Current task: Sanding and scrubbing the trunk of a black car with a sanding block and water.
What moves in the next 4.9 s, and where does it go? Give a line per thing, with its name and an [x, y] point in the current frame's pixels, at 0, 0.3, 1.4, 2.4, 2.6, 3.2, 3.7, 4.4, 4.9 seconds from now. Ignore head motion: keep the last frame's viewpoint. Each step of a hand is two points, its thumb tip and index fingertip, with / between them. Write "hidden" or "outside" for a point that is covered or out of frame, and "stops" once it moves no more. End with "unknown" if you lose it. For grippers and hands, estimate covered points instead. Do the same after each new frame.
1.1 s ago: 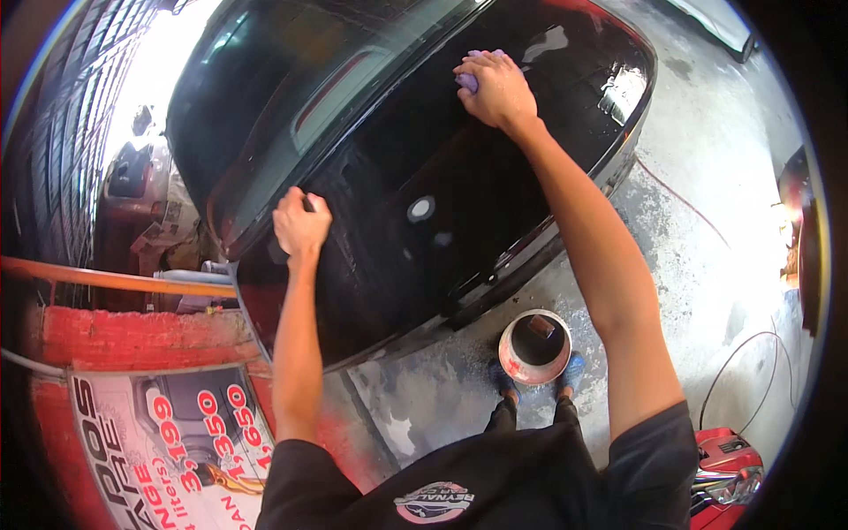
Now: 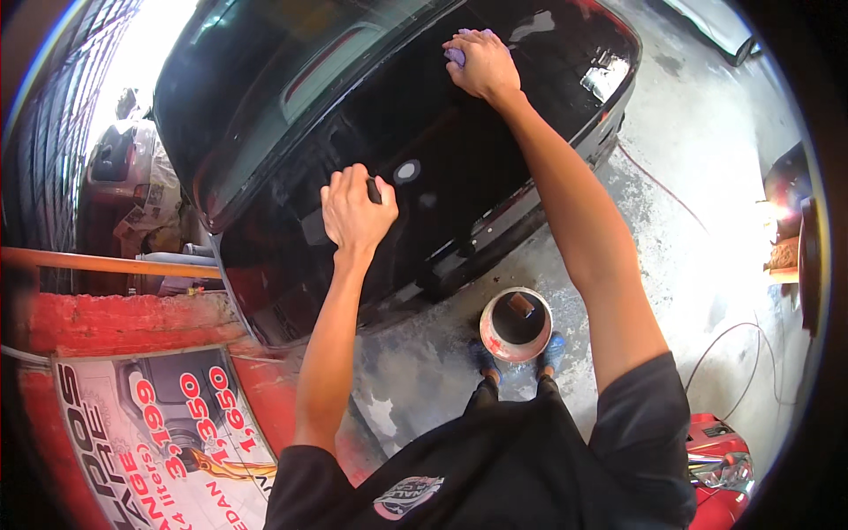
black sanding block: [372, 191] [391, 294] [375, 226] [410, 242] [334, 144] [367, 161] [339, 161] [395, 437] [442, 454]
left hand: [376, 191]/[366, 191] [397, 276]/[389, 278] [373, 211]/[364, 215] [406, 220]/[396, 222] [341, 145]/[331, 150] [369, 163]/[358, 166] [352, 159]/[341, 163] [392, 432]/[393, 437] [430, 452]/[435, 456]
right hand: [448, 66]/[446, 48] [447, 64]/[444, 50] [447, 73]/[441, 47] [452, 74]/[451, 46] [431, 74]/[430, 46] [451, 69]/[448, 42] [456, 68]/[460, 37] [328, 163]/[316, 146] [267, 223]/[258, 210]

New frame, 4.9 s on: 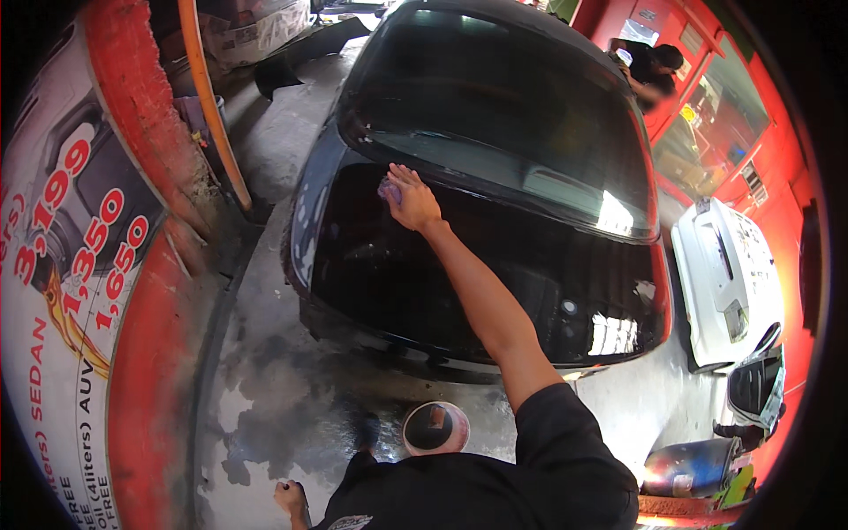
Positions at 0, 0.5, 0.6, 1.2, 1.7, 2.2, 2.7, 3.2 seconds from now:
black sanding block: [297, 492] [304, 524] [308, 524] [301, 497] [309, 495] [304, 456] [303, 466] [292, 486]
left hand: [287, 482]/[287, 488] [292, 511]/[293, 517] [294, 512]/[296, 519] [286, 488]/[287, 494] [299, 485]/[298, 490] [302, 447]/[297, 451] [299, 453]/[294, 456] [281, 467]/[281, 473]
right hand: [386, 194]/[389, 175] [340, 186]/[336, 176] [332, 200]/[326, 191] [317, 305]/[304, 292] [407, 357]/[399, 344] [566, 326]/[578, 311] [470, 294]/[481, 277] [315, 282]/[323, 258]

